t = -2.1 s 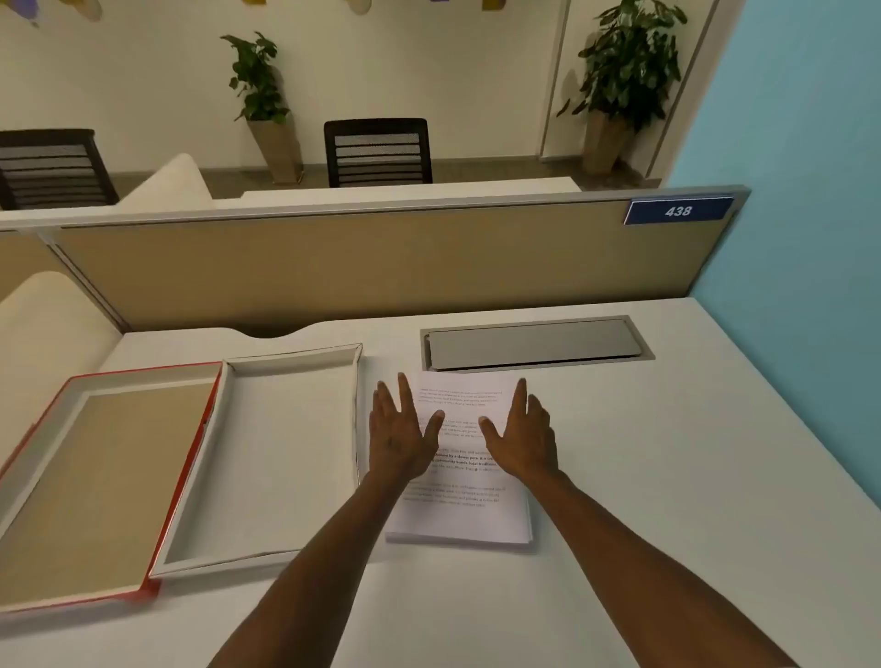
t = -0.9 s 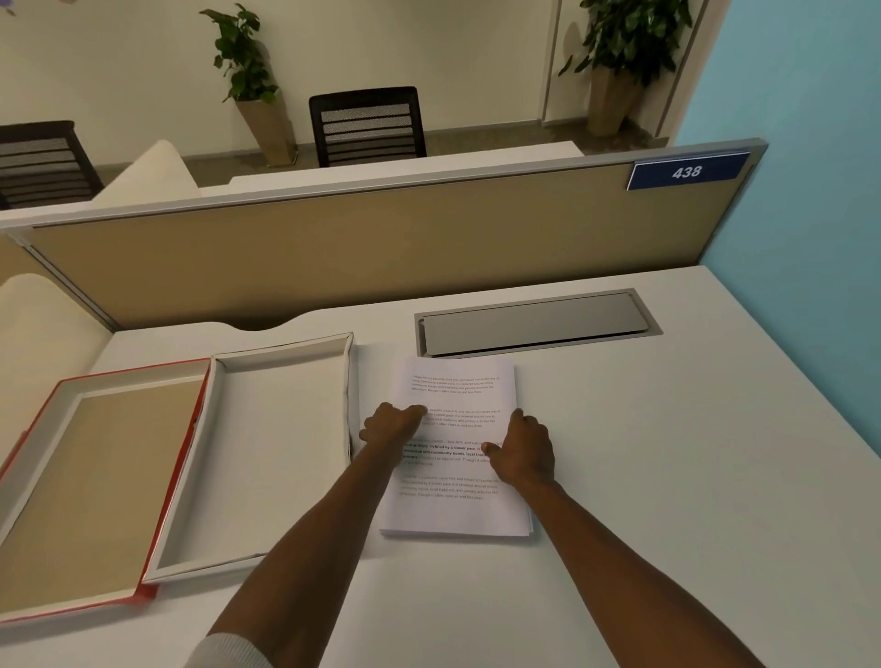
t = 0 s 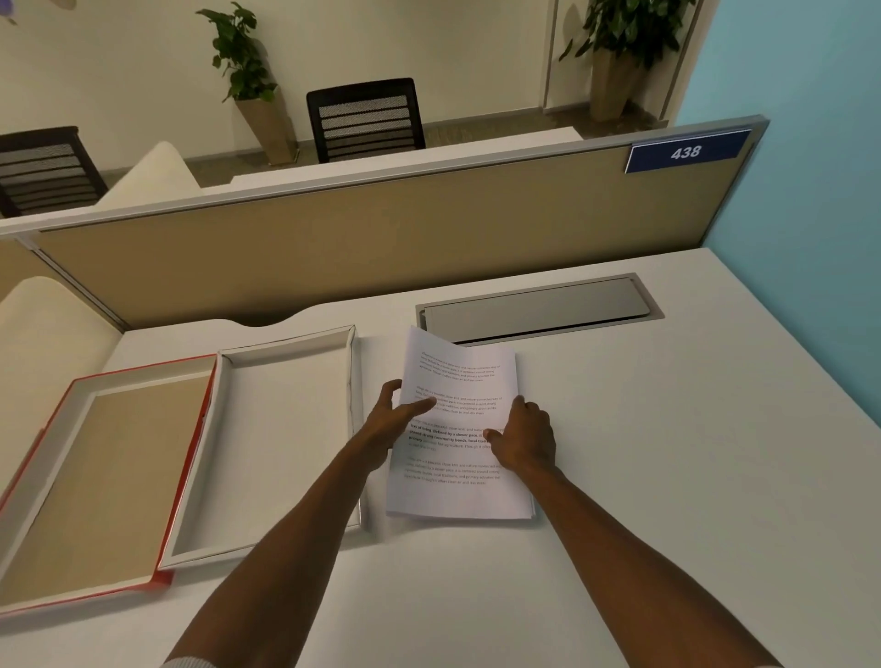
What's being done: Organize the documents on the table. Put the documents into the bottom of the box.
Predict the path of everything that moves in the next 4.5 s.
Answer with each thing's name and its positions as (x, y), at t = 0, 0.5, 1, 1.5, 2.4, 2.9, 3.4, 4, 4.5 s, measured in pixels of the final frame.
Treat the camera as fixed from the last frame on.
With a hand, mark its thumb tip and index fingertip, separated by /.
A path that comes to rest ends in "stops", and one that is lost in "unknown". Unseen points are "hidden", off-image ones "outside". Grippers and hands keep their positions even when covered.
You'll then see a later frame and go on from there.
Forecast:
stack of printed documents: (458, 431) (459, 431) (473, 399) (471, 390) (469, 409) (203, 443) (179, 459) (196, 447) (183, 458)
left hand: (436, 399)/(412, 382) (442, 400)/(435, 392) (443, 390)/(432, 365) (438, 399)/(414, 369) (421, 426)/(413, 398) (206, 410)/(201, 388) (206, 448)/(203, 426) (231, 449)/(222, 426) (232, 464)/(205, 419)
right hand: (483, 430)/(517, 401) (483, 429)/(518, 401) (516, 353)/(513, 357) (516, 378)/(521, 357) (524, 414)/(537, 394) (344, 396)/(355, 370) (289, 416)/(310, 400) (301, 417)/(330, 410) (299, 448)/(324, 400)

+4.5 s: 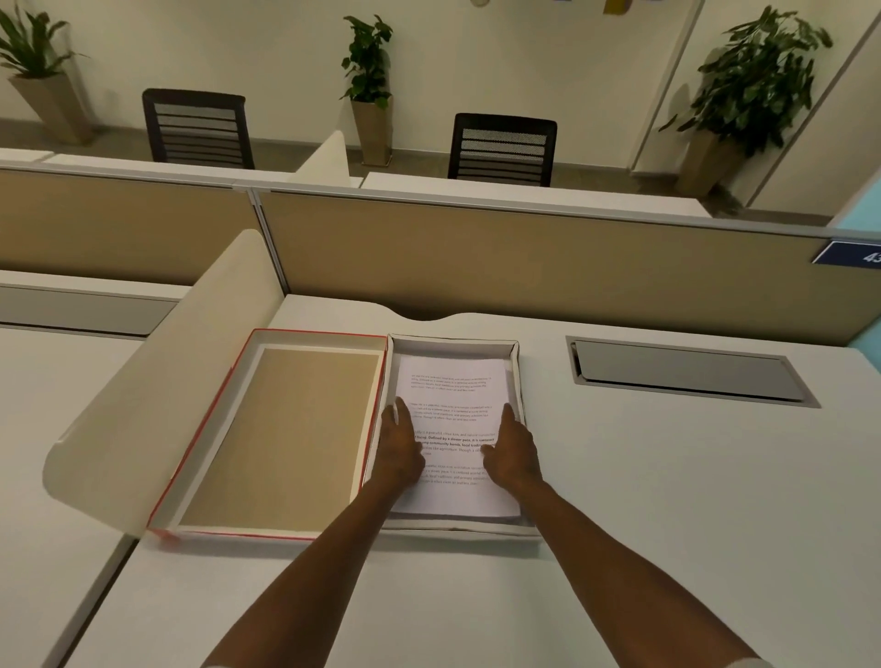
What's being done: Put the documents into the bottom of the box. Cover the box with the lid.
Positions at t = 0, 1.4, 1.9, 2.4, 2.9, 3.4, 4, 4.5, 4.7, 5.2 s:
stack of printed documents: (452, 434) (427, 461) (427, 461) (427, 461) (427, 461) (427, 461) hidden hidden hidden hidden
orange-edged box lid: (282, 432) (292, 435) (289, 428) (325, 392) (344, 397) (381, 355) (444, 404) (455, 413) stops
left hand: (418, 446)/(397, 397) (226, 479)/(176, 453) (173, 443)/(176, 419) (280, 397)/(267, 362) (316, 374)/(299, 349) (293, 419)/(325, 412) (364, 440)/(360, 416) (387, 443)/(370, 418) (387, 446)/(371, 422) (386, 450)/(372, 427)
right hand: (481, 447)/(505, 408) (353, 538)/(350, 494) (340, 500)/(349, 463) (312, 344)/(303, 358) (344, 350)/(338, 350) (448, 326)/(427, 320) (524, 425)/(519, 420) (529, 443)/(525, 438) (530, 447)/(527, 440) (528, 452)/(539, 443)

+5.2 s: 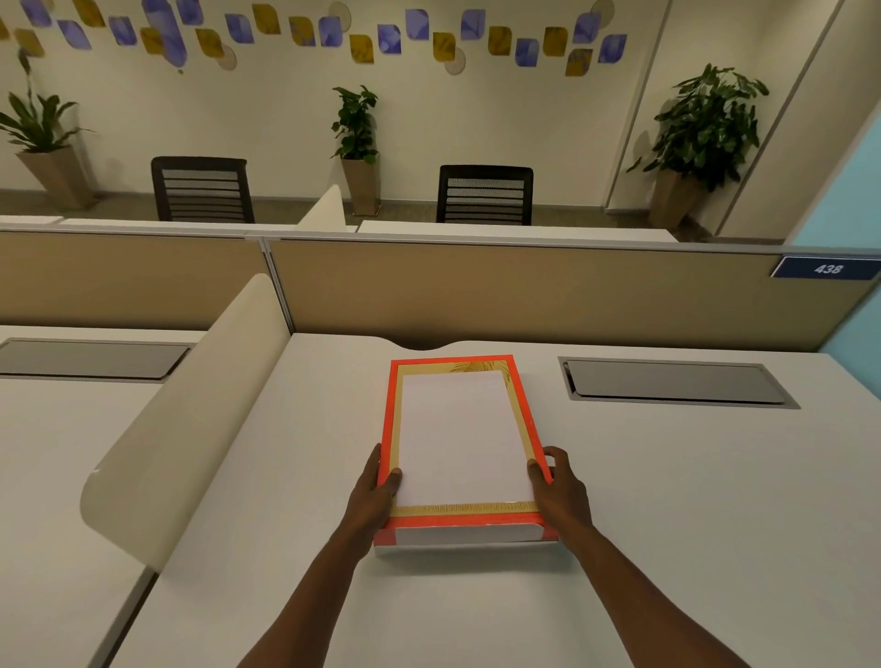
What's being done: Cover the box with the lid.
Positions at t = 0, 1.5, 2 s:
left hand: (398, 466)/(383, 447) (418, 490)/(393, 450) (426, 491)/(400, 453)
right hand: (531, 460)/(542, 453) (510, 498)/(527, 462) (506, 498)/(524, 460)

